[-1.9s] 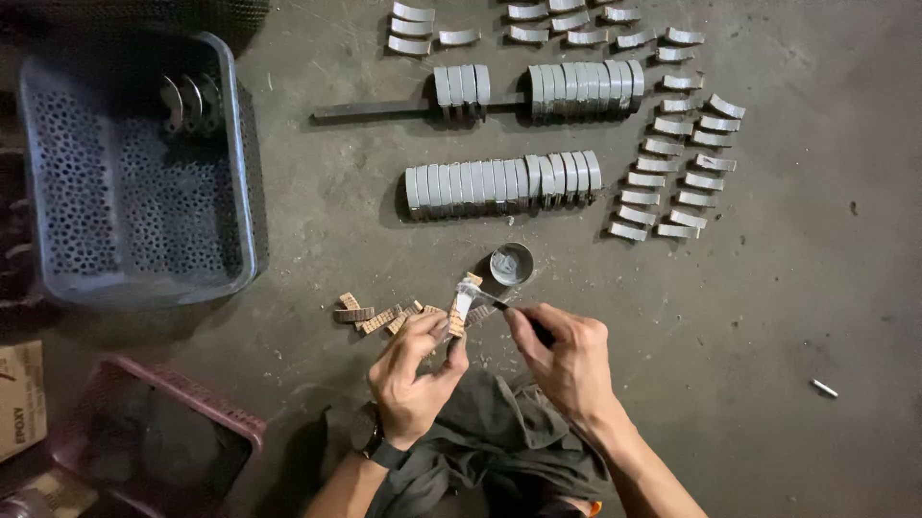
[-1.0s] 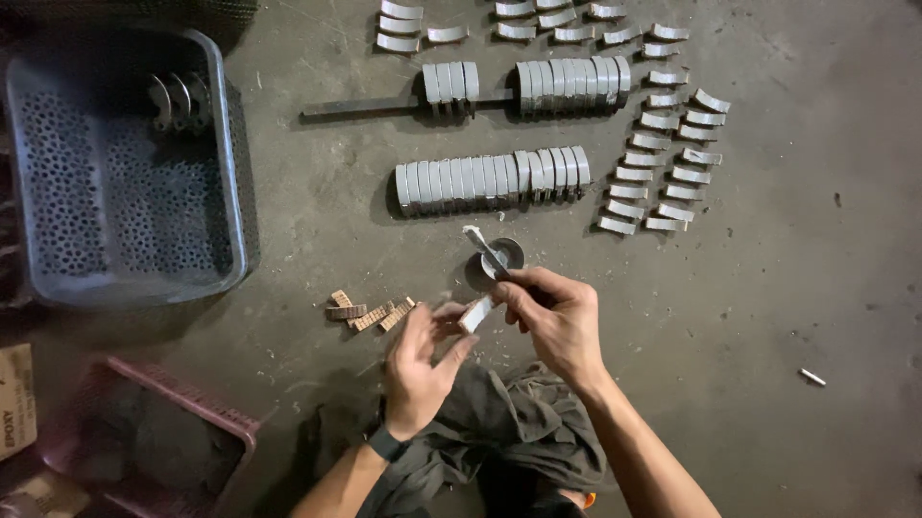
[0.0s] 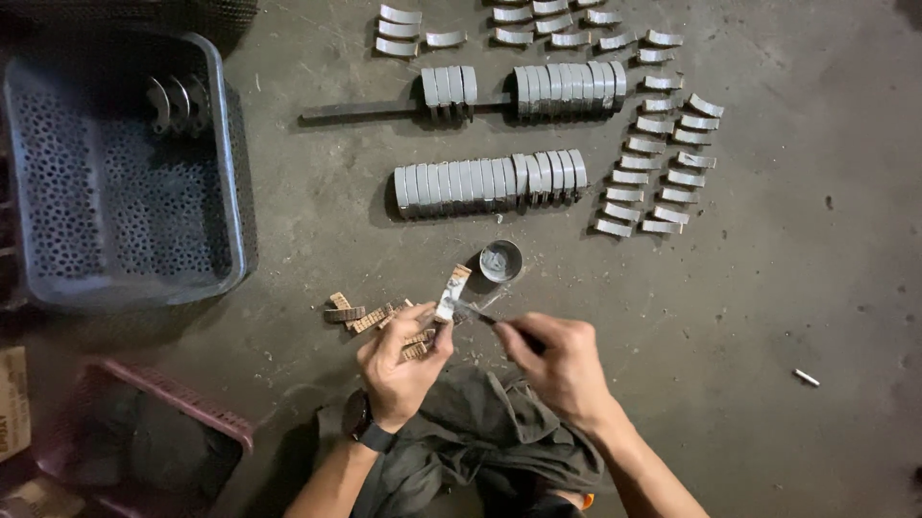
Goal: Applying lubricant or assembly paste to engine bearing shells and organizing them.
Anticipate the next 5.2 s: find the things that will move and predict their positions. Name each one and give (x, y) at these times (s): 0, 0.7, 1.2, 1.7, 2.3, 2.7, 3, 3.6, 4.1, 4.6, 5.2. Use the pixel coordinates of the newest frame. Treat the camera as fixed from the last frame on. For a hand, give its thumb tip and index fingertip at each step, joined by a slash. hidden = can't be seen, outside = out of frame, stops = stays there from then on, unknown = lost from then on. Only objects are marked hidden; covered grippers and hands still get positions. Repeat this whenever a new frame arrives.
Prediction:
metal spatula: (484, 318) (665, 241) (766, 246) (607, 250) (536, 269) (485, 317) (476, 315) (504, 302) (497, 292) (501, 269) (478, 309)
curved bearing shell: (452, 294) (509, 262) (665, 249) stops
curved bearing shell: (340, 302) (340, 302) (340, 302) (328, 313) (313, 328) (448, 302) (462, 300) (474, 305) (475, 351) (484, 317) (458, 298)
left hand: (446, 324)/(421, 324) (465, 285)/(458, 264) (647, 255)/(648, 247) (395, 274)/(384, 260) (324, 333)/(317, 319) (439, 333)/(422, 318) (456, 332)/(440, 322) (472, 339)/(450, 333) (456, 324)/(465, 314) (467, 339)/(455, 319) (448, 331)/(430, 323)
right hand: (503, 331)/(503, 327) (684, 270)/(671, 265) (761, 279)/(759, 268) (617, 276)/(621, 268) (553, 291)/(555, 282) (510, 336)/(500, 346) (501, 331)/(494, 343) (522, 318)/(519, 316) (515, 317)/(507, 300) (510, 296)/(506, 295) (506, 325)/(500, 337)

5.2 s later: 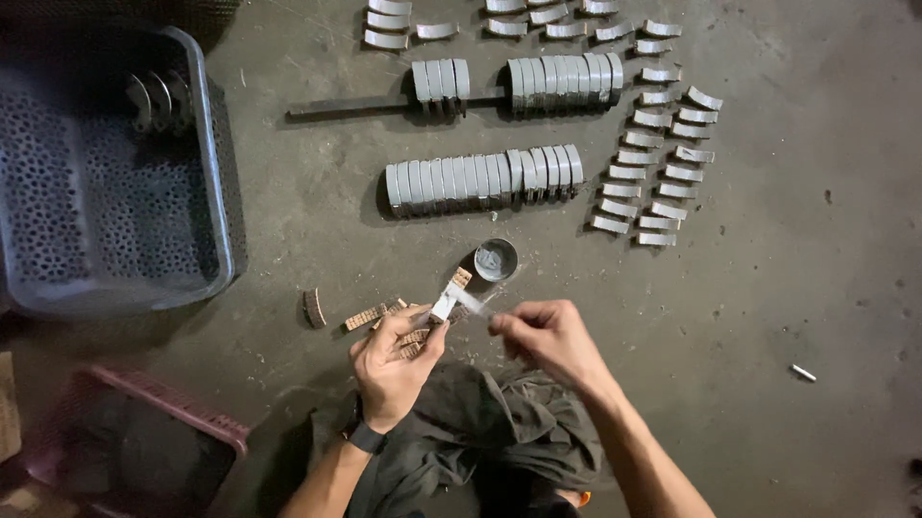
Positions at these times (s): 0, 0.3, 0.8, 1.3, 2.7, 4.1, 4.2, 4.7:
metal spatula: (473, 304) (480, 320) (538, 264) (880, 251) (596, 272) (479, 369) (471, 364) (469, 366)
small tin of grey paste: (494, 260) (494, 260) (494, 260) (494, 260) (460, 279) (455, 341) (452, 332) (457, 332)
curved bearing shell: (451, 294) (455, 292) (471, 296) (619, 260) (662, 262) stops
left hand: (442, 327)/(424, 318) (446, 328)/(427, 314) (458, 334)/(437, 327) (602, 266)/(603, 251) (431, 294)/(443, 260) (455, 328)/(454, 296) (420, 319)/(456, 294) (403, 306)/(464, 296)
right hand: (501, 320)/(494, 332) (499, 333)/(500, 332) (555, 282)/(544, 293) (852, 283)/(818, 282) (611, 293)/(606, 288) (502, 379)/(497, 385) (503, 377)/(499, 389) (486, 376)/(485, 392)

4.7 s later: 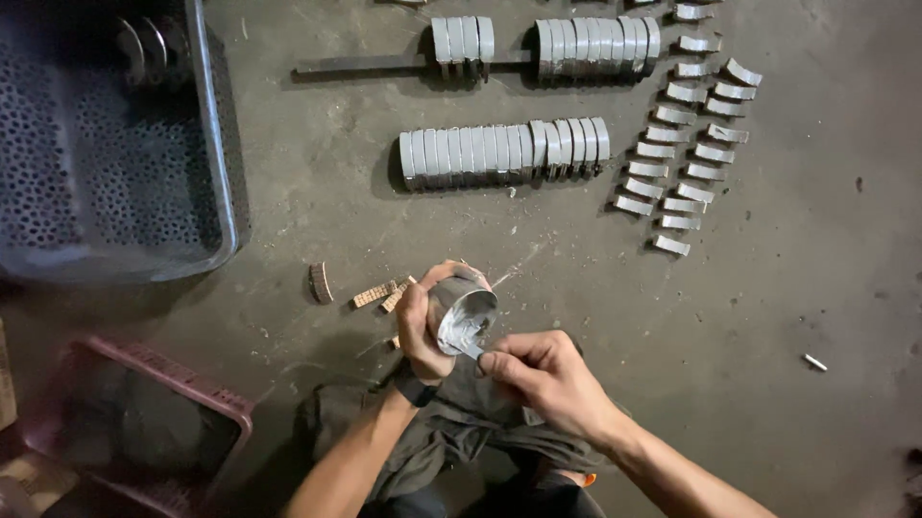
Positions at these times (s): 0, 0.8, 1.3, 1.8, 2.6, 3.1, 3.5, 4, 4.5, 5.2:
metal spatula: (473, 351) (508, 311) (570, 258) (577, 274) (573, 263) (553, 246) (543, 245) (538, 243) (492, 303) (508, 297)
small tin of grey paste: (461, 317) (458, 281) (527, 260) stops
curved bearing shell: (372, 295) (372, 295) (372, 295) (372, 295) (372, 295) (372, 295) (372, 295) (356, 293) (457, 289) (479, 294)
left hand: (405, 287)/(469, 278) (421, 279)/(453, 256) (510, 302)/(506, 240) (383, 13)/outside outside (341, 30)/(344, 1) (358, 313)/(340, 282) (346, 312)/(337, 298) (453, 328)/(428, 316) (475, 333)/(451, 328)
right hand: (491, 363)/(488, 378) (526, 333)/(532, 322) (575, 285)/(582, 279) (577, 290)/(588, 282) (574, 277)/(581, 268) (555, 267)/(567, 253) (551, 267)/(560, 257) (550, 272)/(538, 269) (520, 325)/(505, 338) (528, 320)/(529, 313)

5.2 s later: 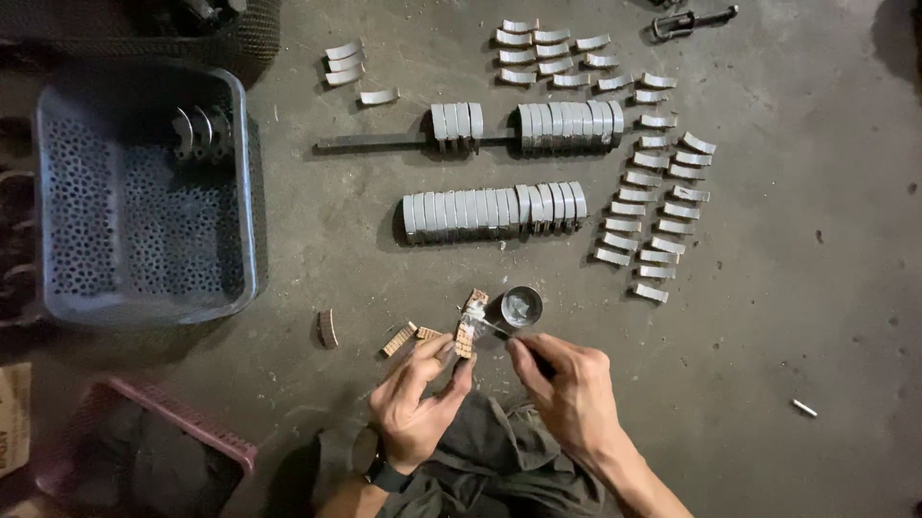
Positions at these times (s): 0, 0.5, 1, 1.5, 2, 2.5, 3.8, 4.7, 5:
metal spatula: (497, 329) (553, 293) (485, 303) (506, 307) (504, 319) (504, 307) (546, 290) (471, 309) (500, 290)
curved bearing shell: (470, 322) (467, 324) (476, 363) (464, 319) (458, 310) (475, 315) (470, 67) stops
curved bearing shell: (399, 338) (399, 338) (399, 338) (399, 338) (399, 338) (399, 338) (399, 338) (458, 292) (461, 290)
left hand: (469, 360)/(447, 354) (453, 354)/(439, 329) (466, 339)/(483, 325) (456, 353)/(436, 347) (454, 347)/(434, 343) (471, 347)/(454, 340) (399, 285)/(385, 268) (453, 327)/(434, 318) (457, 326)/(434, 320)
right hand: (514, 349)/(516, 344) (565, 315)/(562, 308) (503, 337)/(497, 323) (524, 332)/(513, 339) (525, 341)/(520, 339) (520, 325)/(521, 322) (565, 307)/(558, 308) (493, 327)/(485, 341) (519, 310)/(513, 309)

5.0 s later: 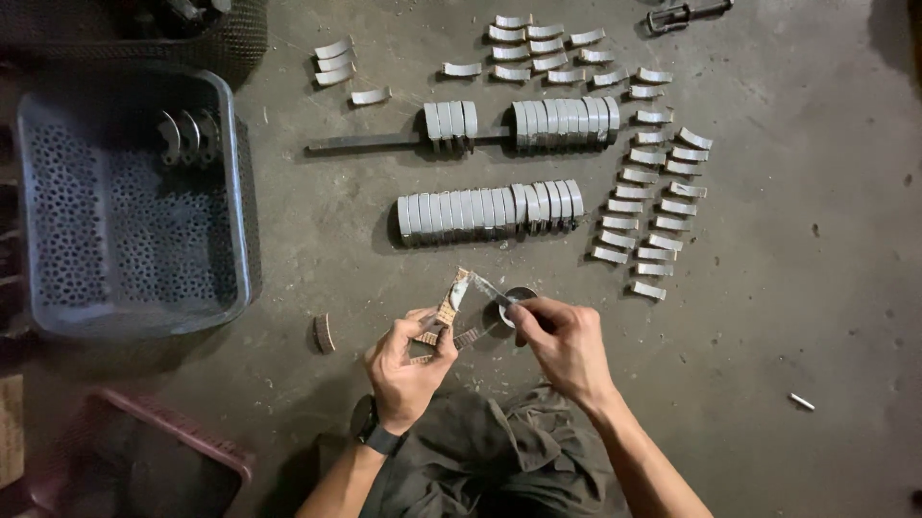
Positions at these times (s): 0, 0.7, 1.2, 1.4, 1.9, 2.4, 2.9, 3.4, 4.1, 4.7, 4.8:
metal spatula: (494, 294) (537, 268) (492, 263) (496, 263) (482, 302) (492, 298) (549, 272) (530, 300) (503, 307) (494, 286) (490, 288)
curved bearing shell: (323, 334) (323, 334) (323, 334) (323, 334) (323, 334) (323, 334) hidden hidden (323, 327) (404, 287) (422, 282)
curved bearing shell: (454, 295) (458, 301) (482, 315) (480, 312) (453, 296) (463, 302) (414, 176) (447, 54) (457, 55) stops
left hand: (451, 330)/(427, 325) (439, 325)/(430, 304) (462, 330)/(452, 304) (467, 337)/(458, 317) (450, 327)/(432, 323) (462, 333)/(440, 331) (397, 214)/(383, 204) (424, 62)/(421, 54) (334, 328)/(306, 324) (397, 305)/(386, 284) (412, 311)/(395, 294)
right hand: (513, 313)/(507, 312) (546, 294)/(537, 292) (500, 298)/(496, 289) (505, 293)/(501, 285) (501, 315)/(493, 325) (505, 313)/(504, 308) (565, 294)/(555, 297) (545, 312)/(541, 316) (519, 322)/(515, 320) (514, 309)/(509, 302) (513, 315)/(503, 318)

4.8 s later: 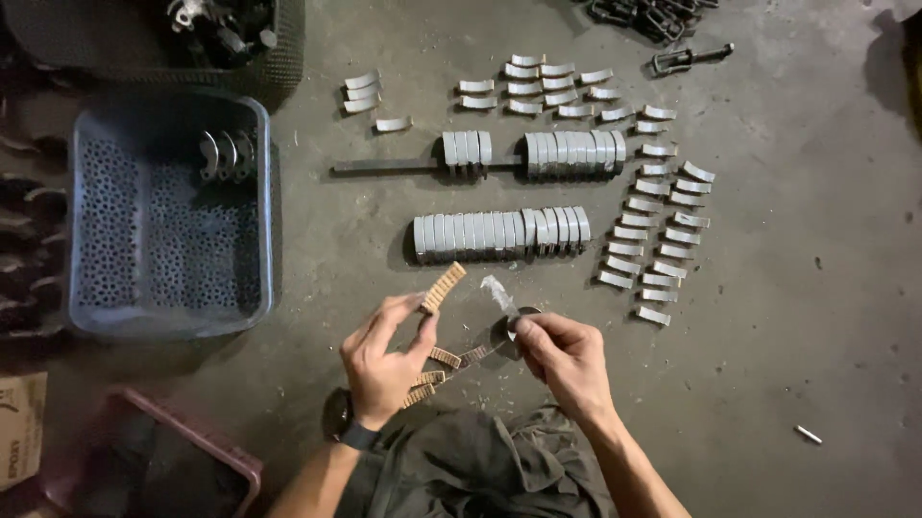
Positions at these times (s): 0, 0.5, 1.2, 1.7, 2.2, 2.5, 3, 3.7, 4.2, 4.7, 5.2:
metal spatula: (503, 299) (492, 307) (531, 286) (489, 292) (498, 302) (502, 313) (501, 305) (543, 313) (555, 307) (521, 305) (510, 319)
curved bearing shell: (444, 286) (467, 306) (473, 315) (487, 351) (475, 309) (470, 310) (477, 309) (459, 94) (478, 66) stops
curved bearing shell: (445, 357) (445, 357) (445, 357) (445, 357) (445, 357) (445, 357) (445, 357) (445, 357) (445, 357) (445, 357) (447, 329)
left hand: (430, 315)/(417, 298) (462, 340)/(439, 333) (463, 347)/(448, 336) (471, 336)/(470, 308) (468, 343)/(450, 336) (463, 338)/(441, 336) (472, 339)/(451, 337) (447, 106)/(437, 104) (426, 81)/(422, 75) (426, 357)/(434, 334) (432, 351)/(425, 334)
right hand: (524, 325)/(514, 328) (518, 327)/(509, 333) (551, 317)/(545, 311) (505, 326)/(500, 312) (525, 327)/(513, 328) (525, 329)/(518, 335) (519, 323)/(517, 315) (562, 332)/(553, 339) (571, 324)/(563, 330) (538, 325)/(540, 310) (532, 342)/(522, 344)

